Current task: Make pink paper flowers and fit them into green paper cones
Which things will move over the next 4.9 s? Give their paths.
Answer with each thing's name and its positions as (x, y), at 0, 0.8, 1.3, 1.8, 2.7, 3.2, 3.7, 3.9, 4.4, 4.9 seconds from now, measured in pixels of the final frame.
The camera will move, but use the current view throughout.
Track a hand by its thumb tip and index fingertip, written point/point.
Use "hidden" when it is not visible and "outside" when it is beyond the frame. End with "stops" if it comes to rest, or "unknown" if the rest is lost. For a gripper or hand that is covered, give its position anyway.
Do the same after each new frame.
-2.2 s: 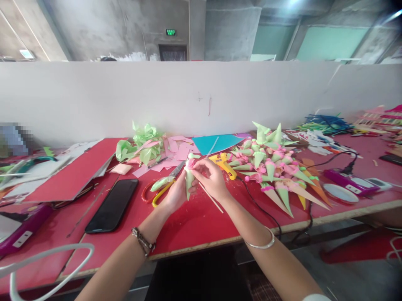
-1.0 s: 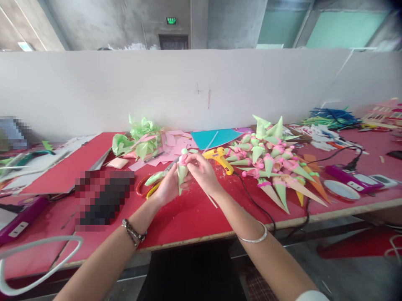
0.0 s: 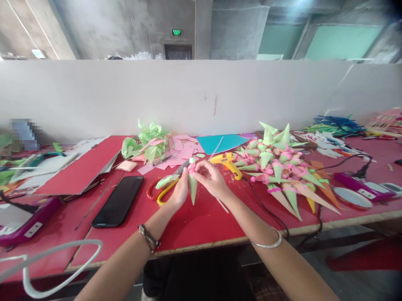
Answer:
green paper cone with pink flower: (193, 181) (198, 184) (196, 195) stops
small pale green glue bottle: (166, 181) (166, 181) (170, 179) (168, 170) (184, 179) (184, 182) (181, 184) (174, 176) (176, 183) (172, 179)
left hand: (188, 169)/(196, 169) (186, 166)/(191, 170) (180, 182)/(174, 172) (171, 172)/(176, 165) (190, 181)/(192, 171) (190, 182)/(195, 172) (190, 177)/(192, 178) (181, 171)/(183, 169) (181, 184)/(184, 172) (180, 172)/(177, 177)
right hand: (194, 172)/(196, 173) (194, 176)/(196, 166) (190, 189)/(191, 182) (193, 177)/(192, 177) (195, 173)/(192, 171) (193, 176)/(194, 177) (195, 175)/(194, 176) (198, 171)/(196, 171) (197, 172)/(193, 172) (194, 178)/(191, 176)

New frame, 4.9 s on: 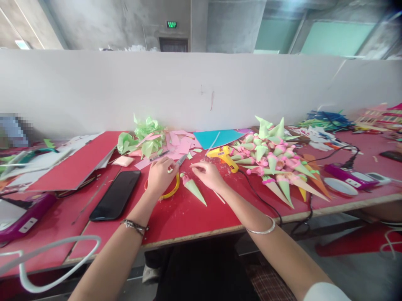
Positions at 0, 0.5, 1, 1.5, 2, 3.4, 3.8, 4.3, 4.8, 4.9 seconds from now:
green paper cone with pink flower: (193, 188) (191, 175) (192, 166) (182, 169) (191, 178) stops
thin pink paper strip: (216, 192) (218, 195) (214, 190) (209, 183) (212, 187) (215, 192) stops
small pale green glue bottle: (169, 171) (165, 173) stops
left hand: (177, 165)/(175, 171) (175, 162)/(175, 161) (192, 171)/(191, 169) (182, 161)/(181, 163) (193, 177)/(191, 167) (193, 177)/(194, 166) (192, 178)/(192, 167) (191, 181)/(194, 164) (176, 165)/(172, 152) (171, 164)/(164, 154)
right hand: (191, 170)/(188, 169) (189, 179)/(186, 171) (187, 172)/(185, 165) (197, 162)/(191, 159) (194, 165)/(190, 163) (190, 169)/(191, 171) (188, 170)/(188, 166) (190, 166)/(185, 162) (189, 169)/(191, 158) (189, 171)/(191, 160)

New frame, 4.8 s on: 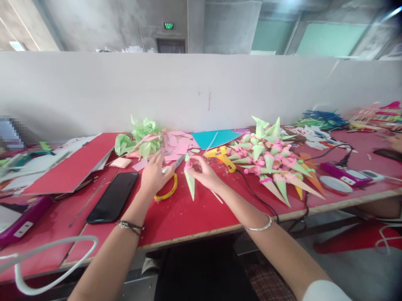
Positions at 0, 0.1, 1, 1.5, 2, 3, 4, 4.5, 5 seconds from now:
small pale green glue bottle: (165, 171) (167, 171) (179, 171) (180, 172) (180, 171) (180, 173) (170, 172) (161, 173) (161, 173)
left hand: (174, 166)/(170, 154) (169, 165)/(162, 155) (179, 176)/(183, 167) (183, 176)/(187, 168) (181, 176)/(186, 168) (183, 175)/(189, 172) (174, 170)/(170, 157) (194, 177)/(183, 178) (194, 180)/(187, 176)
right hand: (187, 170)/(189, 159) (187, 171)/(189, 161) (191, 167)/(186, 163) (190, 168)/(189, 168) (193, 164)/(190, 164) (187, 172)/(186, 171) (192, 163)/(196, 167) (194, 163)/(191, 167) (193, 168)/(189, 168)

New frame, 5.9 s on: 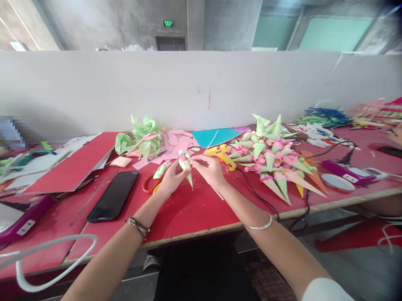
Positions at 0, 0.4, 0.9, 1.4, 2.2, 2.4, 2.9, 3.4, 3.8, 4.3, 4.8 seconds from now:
green paper cone with pink flower: (186, 168) (188, 169) (188, 169) (189, 169) (184, 176) (189, 185) stops
small pale green glue bottle: (161, 171) (161, 171) (161, 171) (161, 171) (166, 167) (166, 169) (177, 170) (180, 172) (181, 172) (182, 173) (177, 169)
left hand: (192, 169)/(191, 163) (194, 172)/(194, 163) (194, 173)/(194, 161) (194, 174)/(194, 160) (174, 165)/(166, 156) (173, 170)/(165, 164) (183, 170)/(181, 156) (183, 172)/(183, 155) (181, 173)/(183, 155) (183, 175)/(186, 156) (181, 170)/(180, 154)
right hand: (192, 162)/(189, 160) (190, 164)/(188, 164) (191, 163)/(189, 162) (192, 162)/(192, 163) (187, 170)/(188, 173) (187, 175)/(187, 178) (186, 170)/(184, 169) (186, 169)/(186, 167) (185, 171)/(182, 167) (187, 172)/(184, 171) (192, 161)/(190, 163)

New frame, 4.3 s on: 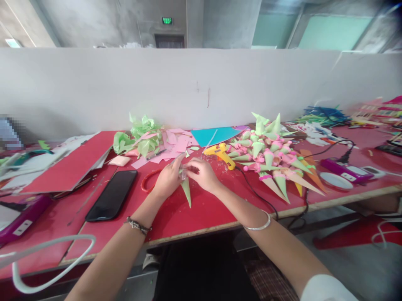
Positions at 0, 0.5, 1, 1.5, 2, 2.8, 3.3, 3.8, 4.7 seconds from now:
green paper cone with pink flower: (186, 186) (186, 186) (186, 186) (186, 186) (186, 186) (186, 186) (186, 186) (187, 183) (188, 168)
small pale green glue bottle: (181, 172) (176, 168) (168, 168) (158, 173) stops
left hand: (181, 174)/(185, 155) (180, 169)/(179, 153) (170, 171)/(167, 159) (185, 167)/(187, 168) (185, 168)/(184, 171) (175, 159)/(173, 164) (170, 156)/(170, 160) (166, 154)/(166, 162) (192, 177)/(193, 167)
right hand: (185, 171)/(182, 170) (191, 160)/(189, 162) (190, 161)/(187, 163) (186, 166)/(185, 166) (186, 169)/(181, 166) (191, 159)/(191, 162) (186, 169)/(182, 170) (180, 187)/(181, 174) (186, 164)/(184, 155)

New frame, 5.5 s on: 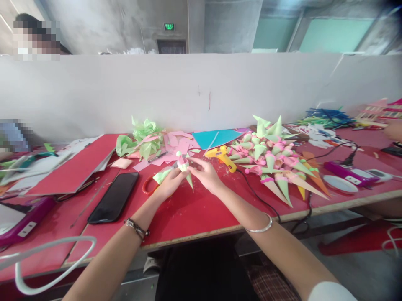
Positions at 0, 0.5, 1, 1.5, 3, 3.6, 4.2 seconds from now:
green paper cone with pink flower: (185, 169) (182, 168) (181, 167) (185, 169) (186, 174) (175, 166) (179, 167)
thin pink paper strip: hidden hidden (209, 183) (208, 183) (216, 193) (212, 188) (208, 183)
right hand: (188, 168)/(185, 157) (192, 163)/(187, 161) (195, 161)/(192, 157) (192, 163)/(191, 162) (188, 169)/(186, 162) (190, 171)/(185, 167) (195, 161)/(190, 158)

